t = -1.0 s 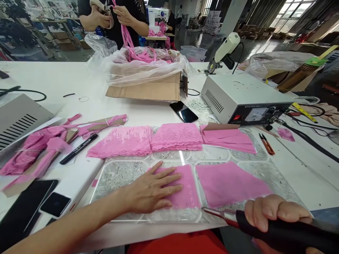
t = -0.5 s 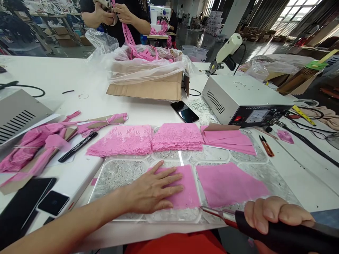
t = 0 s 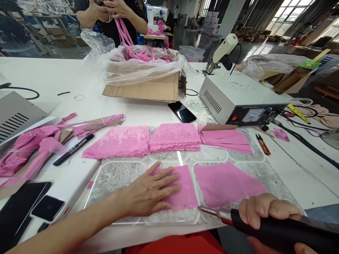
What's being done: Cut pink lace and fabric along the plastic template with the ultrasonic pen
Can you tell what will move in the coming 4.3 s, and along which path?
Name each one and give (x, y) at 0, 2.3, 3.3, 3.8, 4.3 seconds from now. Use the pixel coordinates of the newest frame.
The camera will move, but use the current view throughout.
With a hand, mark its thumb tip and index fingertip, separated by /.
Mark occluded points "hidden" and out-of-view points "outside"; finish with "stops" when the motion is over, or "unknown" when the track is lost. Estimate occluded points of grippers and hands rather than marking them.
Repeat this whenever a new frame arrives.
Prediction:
black ultrasonic cutting pen: (276, 230) (160, 217) (125, 232) (185, 170) (180, 168)
left hand: (169, 206)/(180, 188) (108, 213)/(130, 206) (109, 212)/(128, 209) (123, 211)/(140, 202) (122, 210)/(139, 202)
right hand: (307, 244)/(277, 215) (169, 222)/(157, 198) (124, 245)/(121, 229) (176, 167)/(170, 158) (169, 165)/(165, 159)

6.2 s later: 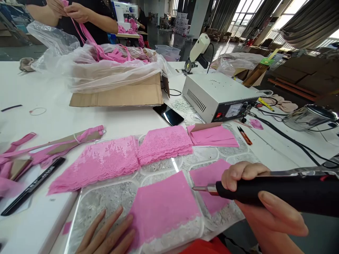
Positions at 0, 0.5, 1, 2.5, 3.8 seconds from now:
black ultrasonic cutting pen: (278, 192) (266, 185) (278, 193) (232, 181) (199, 185)
right hand: (266, 193)/(248, 179) (251, 186)/(236, 173) (268, 196)/(248, 181) (214, 179)/(206, 170) (184, 183)/(178, 175)

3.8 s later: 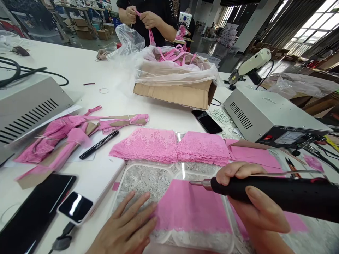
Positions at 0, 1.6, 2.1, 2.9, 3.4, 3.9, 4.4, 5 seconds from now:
black ultrasonic cutting pen: (270, 193) (219, 200) (210, 207) (283, 218) outside outside outside outside
left hand: (144, 227)/(158, 221) (135, 248)/(152, 234) outside/(151, 242) outside/(153, 244) (142, 247)/(164, 237) (238, 220)/(244, 212) (237, 221)/(242, 206) (245, 215)/(246, 202)
right hand: (247, 185)/(238, 177) (218, 199)/(210, 187) (210, 205)/(203, 194) unknown

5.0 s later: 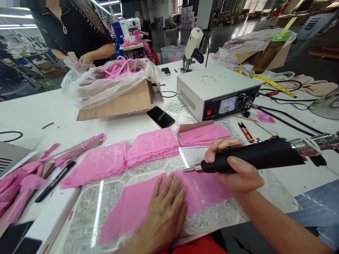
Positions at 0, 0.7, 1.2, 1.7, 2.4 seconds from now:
black ultrasonic cutting pen: (253, 157) (221, 151) (215, 152) (212, 153) (289, 140)
left hand: (183, 201)/(187, 188) (187, 204)/(185, 189) (187, 204)/(184, 188) (186, 203)/(184, 187) (180, 199)/(183, 182)
right hand: (230, 157)/(222, 149) (204, 154)/(197, 148) (201, 155)/(196, 148) (200, 156)/(194, 150) (265, 138)/(256, 135)

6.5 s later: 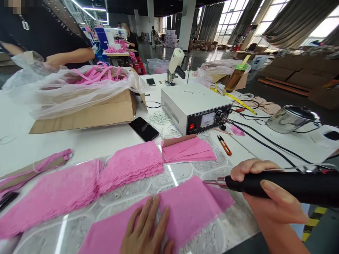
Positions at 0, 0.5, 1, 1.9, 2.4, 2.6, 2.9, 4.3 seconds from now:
black ultrasonic cutting pen: (281, 186) (245, 181) (236, 184) (228, 192) (218, 220) (213, 218) (210, 216) (222, 232)
left hand: (164, 230)/(168, 208) (172, 236)/(169, 210) (172, 237)/(169, 210) outside/(170, 229) outside outside outside outside
right hand: (262, 179)/(253, 173) (230, 178)/(223, 171) (223, 181)/(216, 174) (220, 193)/(212, 181) (209, 224)/(198, 209) (201, 221)/(192, 208) (195, 217)/(187, 204) (207, 241)/(196, 227)

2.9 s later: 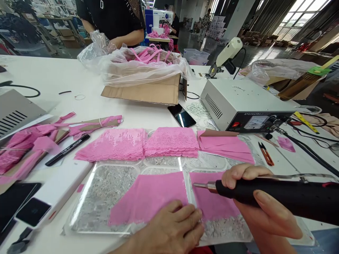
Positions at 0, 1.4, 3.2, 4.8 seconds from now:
black ultrasonic cutting pen: (273, 195) (284, 211) outside hidden
pink lace and fabric piece: (151, 197) (151, 197) (151, 197) (151, 188)
pink lace and fabric piece: (216, 198) (216, 198) (180, 194) (156, 182)
left hand: (202, 234)/(204, 226) (203, 234)/(205, 227) (161, 180)/(158, 183) (103, 179)/(104, 184)
right hand: (257, 190)/(247, 179) (271, 210)/(255, 198) unknown

